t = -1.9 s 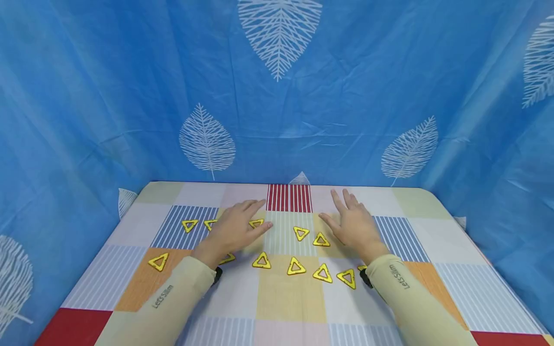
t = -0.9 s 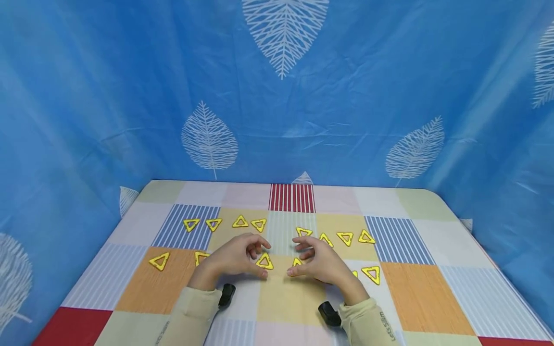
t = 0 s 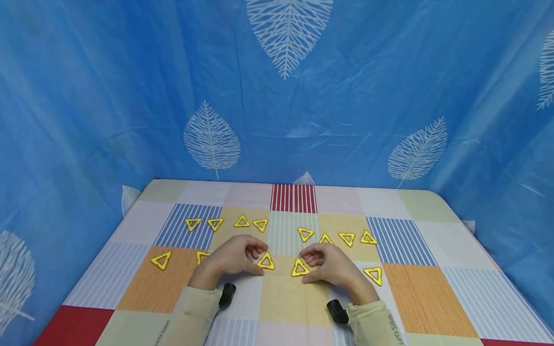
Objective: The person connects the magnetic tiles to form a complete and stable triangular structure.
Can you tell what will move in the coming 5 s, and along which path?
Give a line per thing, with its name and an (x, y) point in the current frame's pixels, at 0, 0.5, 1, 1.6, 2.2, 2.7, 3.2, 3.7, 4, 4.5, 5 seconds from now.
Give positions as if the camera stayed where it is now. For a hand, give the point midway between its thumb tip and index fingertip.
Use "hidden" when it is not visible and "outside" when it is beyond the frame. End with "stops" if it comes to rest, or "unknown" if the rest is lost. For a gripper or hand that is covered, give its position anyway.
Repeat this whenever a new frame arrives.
yellow and red triangular magnetic tile: (266, 261) (272, 264) (280, 270) stops
yellow and red triangular magnetic tile: (299, 268) (299, 269) (300, 268) (300, 268) (301, 261) (297, 263) (292, 264) stops
left hand: (268, 262) (274, 267) (282, 273) (281, 273) (283, 269) (283, 267) (285, 268) (283, 267) (283, 268) (262, 252) (228, 255)
right hand: (302, 269) (302, 269) (303, 269) (304, 271) (305, 263) (300, 264) (294, 266) (288, 267) stops

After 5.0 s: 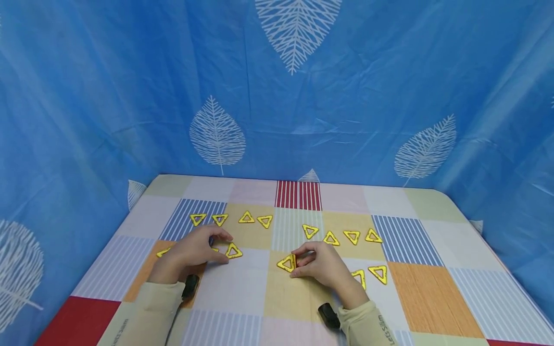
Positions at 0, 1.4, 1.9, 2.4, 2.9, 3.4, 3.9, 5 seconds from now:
yellow and red triangular magnetic tile: (233, 252) (246, 249) (262, 250) (285, 254) (288, 257) stops
left hand: (233, 251) (248, 247) (266, 250) (288, 254) (290, 257) (291, 257) (291, 258) (292, 261)
right hand: (293, 267) (293, 268) (293, 267) (293, 267) (293, 265) (292, 264) (292, 264) (316, 251)

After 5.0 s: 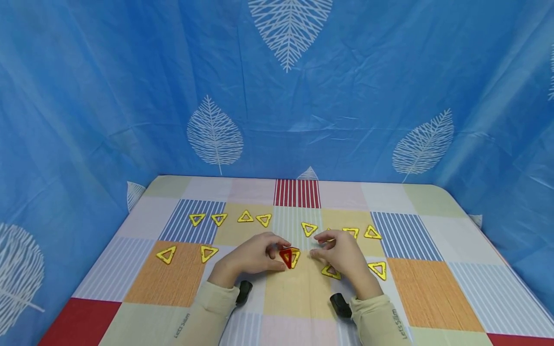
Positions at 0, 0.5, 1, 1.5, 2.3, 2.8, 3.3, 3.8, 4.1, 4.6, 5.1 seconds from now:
yellow and red triangular magnetic tile: (292, 258) (291, 259) (291, 258) (291, 258) (291, 259) (290, 260) (290, 259) (290, 258) (294, 256) (304, 251) (305, 252)
yellow and red triangular magnetic tile: (294, 254) (293, 255) (293, 254) (293, 255) (292, 254) (291, 255) (291, 255) (290, 254) (294, 252) (304, 248) (305, 248)
yellow and red triangular magnetic tile: (286, 258) (287, 259) (287, 258) (287, 258) (287, 258) (288, 259) (288, 257) (289, 257) (292, 255) (302, 250) (303, 251)
yellow and red triangular magnetic tile: (329, 240) (329, 240) (329, 236) (329, 236) (304, 255) (295, 256) (296, 256) (296, 256) (301, 254) (311, 250) (312, 250)
left hand: (290, 259) (290, 259) (290, 260) (290, 259) (289, 258) (289, 258) (289, 258) (289, 257) (289, 258) (286, 256) (263, 237)
right hand: (315, 248) (335, 241) (336, 240) (335, 237) (307, 253) (297, 256) (293, 257) (290, 259) (295, 257) (305, 253) (306, 252)

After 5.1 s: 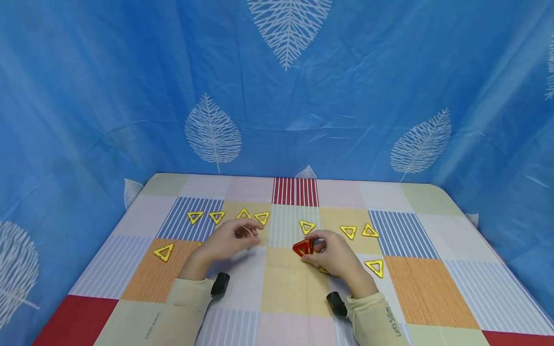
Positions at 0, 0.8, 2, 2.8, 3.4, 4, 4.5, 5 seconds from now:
yellow and red triangular magnetic tile: (303, 250) (306, 248) (311, 247) (317, 246) stops
yellow and red triangular magnetic tile: (303, 246) (306, 244) (311, 243) (317, 242) stops
yellow and red triangular magnetic tile: (301, 249) (304, 248) (310, 246) (316, 245) stops
yellow and red triangular magnetic tile: (310, 248) (313, 246) (318, 245) (324, 244) stops
yellow and red triangular magnetic tile: (206, 250) (206, 250) (269, 254) (286, 271) stops
left hand: (261, 235) (207, 250) (269, 257) (288, 273) stops
right hand: (304, 250) (308, 250) (313, 248) (321, 243) (336, 270) (333, 270) (335, 271) (329, 268)

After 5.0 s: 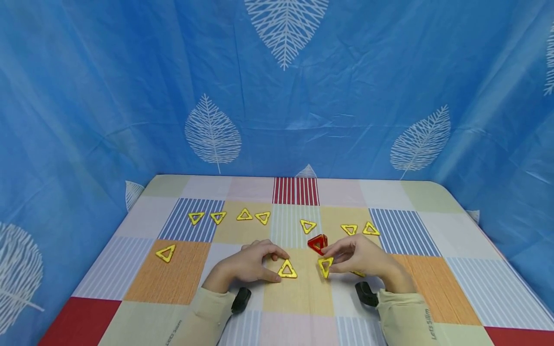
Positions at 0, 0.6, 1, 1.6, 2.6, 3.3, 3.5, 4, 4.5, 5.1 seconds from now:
yellow and red triangular magnetic tile: (325, 266) (311, 266) (302, 266) (295, 266) stops
yellow and red triangular magnetic tile: (165, 254) (165, 254) (165, 254) (165, 254) (165, 254) (165, 254) (165, 254) (165, 254) (167, 254) (187, 236)
left hand: (287, 271) (288, 271) (288, 272) (289, 272) (287, 270) (207, 246) (175, 248) (161, 254) (162, 257) (183, 237)
right hand: (330, 266) (315, 267) (304, 267) (296, 271) stops

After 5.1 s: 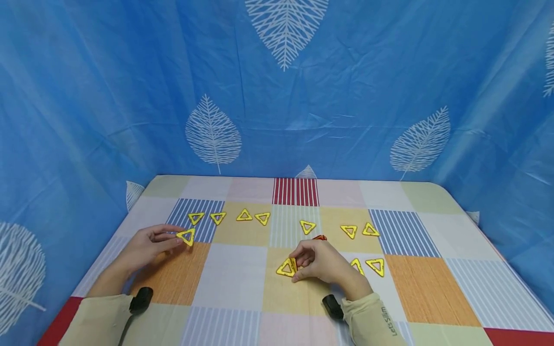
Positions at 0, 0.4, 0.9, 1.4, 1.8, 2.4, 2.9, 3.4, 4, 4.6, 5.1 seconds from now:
yellow and red triangular magnetic tile: (187, 236) (208, 236) (244, 240) (279, 254) (282, 258) (282, 259) (282, 260) (283, 260) (280, 263) stops
left hand: (183, 237) (209, 231) (249, 238) (283, 252) (284, 259) (285, 260) (286, 261) (285, 258) (285, 263) stops
right hand: (293, 272) (293, 271) (293, 271) (292, 268) (292, 268) (290, 269) (290, 269) (291, 267) (294, 264) (344, 241) (378, 231)

